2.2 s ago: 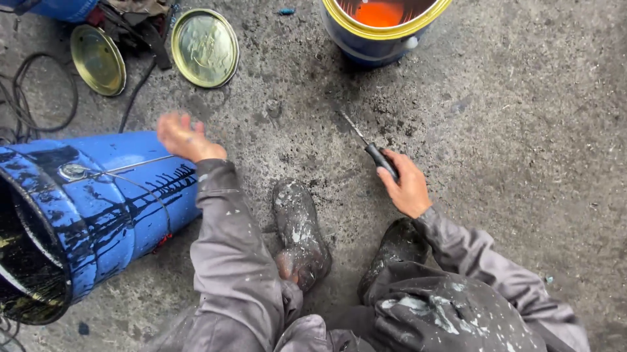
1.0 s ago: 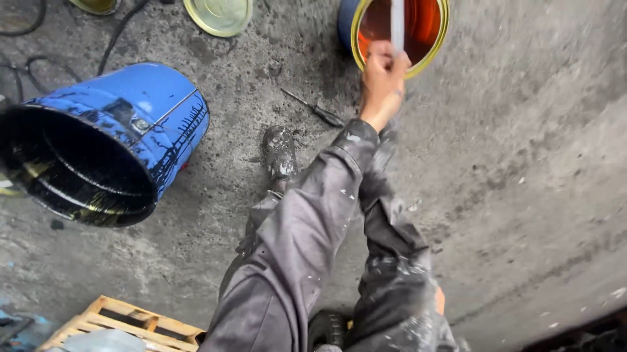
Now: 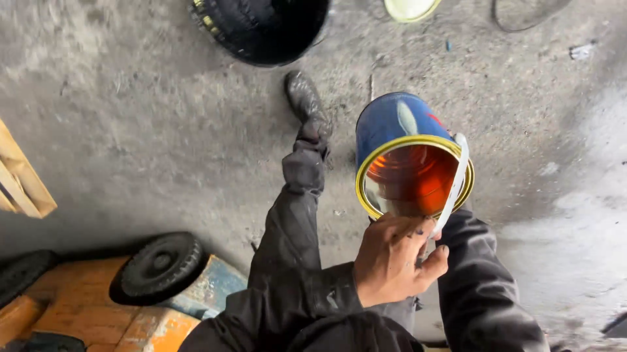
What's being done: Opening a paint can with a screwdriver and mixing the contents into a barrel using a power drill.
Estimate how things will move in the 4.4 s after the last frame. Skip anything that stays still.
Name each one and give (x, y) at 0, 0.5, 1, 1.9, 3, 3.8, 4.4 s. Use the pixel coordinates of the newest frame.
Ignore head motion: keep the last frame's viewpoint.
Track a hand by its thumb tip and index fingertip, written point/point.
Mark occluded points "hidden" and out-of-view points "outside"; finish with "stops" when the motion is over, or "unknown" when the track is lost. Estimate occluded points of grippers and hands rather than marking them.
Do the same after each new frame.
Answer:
small blue paint can with gold rim and red mark: (409, 158) (340, 121) (328, 107) (333, 107) (336, 120) (349, 135) (430, 84)
left hand: (445, 255)/(436, 239) (278, 153)/(268, 134) (240, 114)/(232, 96) (231, 110)/(223, 96) (239, 129)/(234, 124) (334, 162)/(320, 159) (500, 105)/(490, 104)
right hand: (452, 148)/(443, 140) (389, 124)/(380, 116) (379, 133)/(369, 137) (381, 149)/(367, 154) (373, 111)/(357, 105) (395, 111)/(367, 114) (523, 152)/(507, 149)

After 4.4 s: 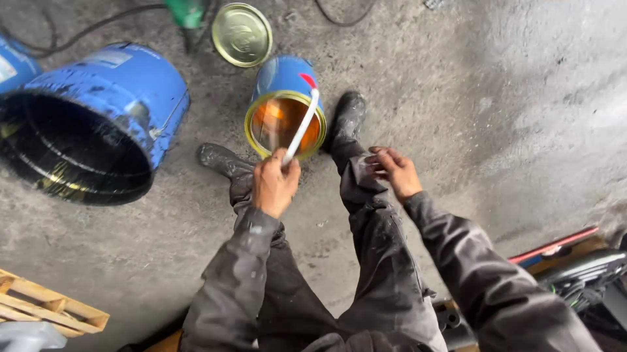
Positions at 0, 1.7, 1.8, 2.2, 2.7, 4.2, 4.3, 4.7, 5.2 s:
small blue paint can with gold rim and red mark: (286, 110) (323, 65) stops
round metal can lid, gold underside and white top: (242, 35) (242, 35) (242, 35) (213, 73) (213, 83) (317, 75) (317, 75) (327, 75) (324, 66)
left hand: (297, 156)/(290, 157) (219, 138)/(222, 137) (211, 122)/(214, 118) (204, 113)/(214, 106) (204, 112)/(208, 112) (269, 124)/(268, 117) (275, 124)/(272, 117) (284, 126)/(282, 119) (311, 116)/(313, 109)

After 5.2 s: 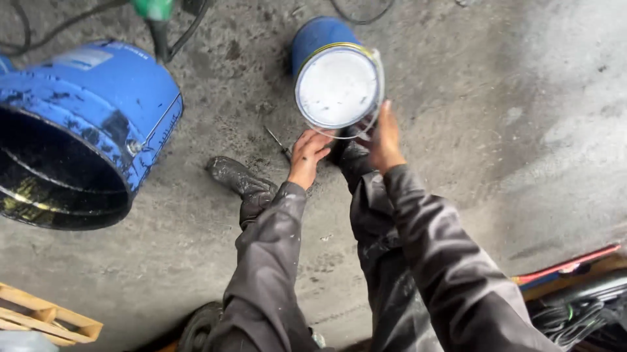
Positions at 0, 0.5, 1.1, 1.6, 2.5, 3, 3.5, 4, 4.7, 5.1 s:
small blue paint can with gold rim and red mark: (333, 73) (327, 76) outside hidden hidden hidden hidden hidden hidden hidden
round metal can lid, gold underside and white top: (338, 88) (336, 89) outside hidden hidden hidden hidden hidden hidden hidden
green power drill with mixing rod: (154, 10) (154, 10) (154, 10) (154, 10) outside outside hidden outside outside outside
left hand: (321, 142)/(323, 133) (254, 219)/(260, 201) (150, 296)/(157, 282) (144, 293)/(154, 274) unknown
right hand: (390, 106)/(382, 107) (362, 87)/(354, 93) unknown

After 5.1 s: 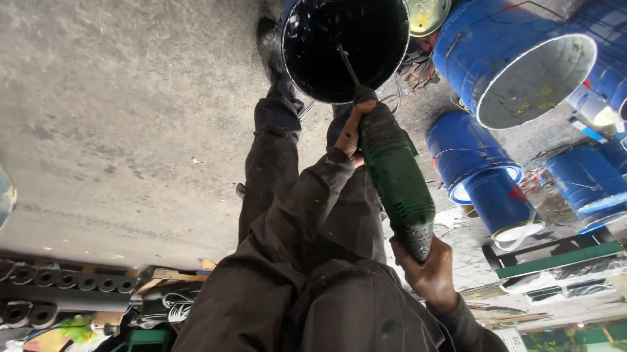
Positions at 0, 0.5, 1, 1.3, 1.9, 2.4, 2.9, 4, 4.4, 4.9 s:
green power drill with mixing rod: (394, 168) (387, 182) (378, 169) (396, 154) (400, 178) (386, 155) (396, 171) (389, 172) (378, 157) (384, 174)
left hand: (366, 108)/(378, 109) (358, 124)/(368, 116) (339, 98)/(359, 97) (350, 82)/(364, 75) (366, 111)/(378, 108) (358, 79)/(379, 84) (366, 104)/(379, 101) (363, 103)/(376, 104) (345, 83)/(369, 86) (361, 106)/(376, 107)
right hand: (400, 245)/(398, 243) (402, 252)/(403, 243) (380, 233)/(384, 226) (388, 221)/(392, 221) (405, 243)/(410, 244) (397, 226)/(404, 219) (401, 235)/(408, 233) (399, 235)/(405, 234) (391, 228)/(396, 219) (391, 240)/(398, 232)

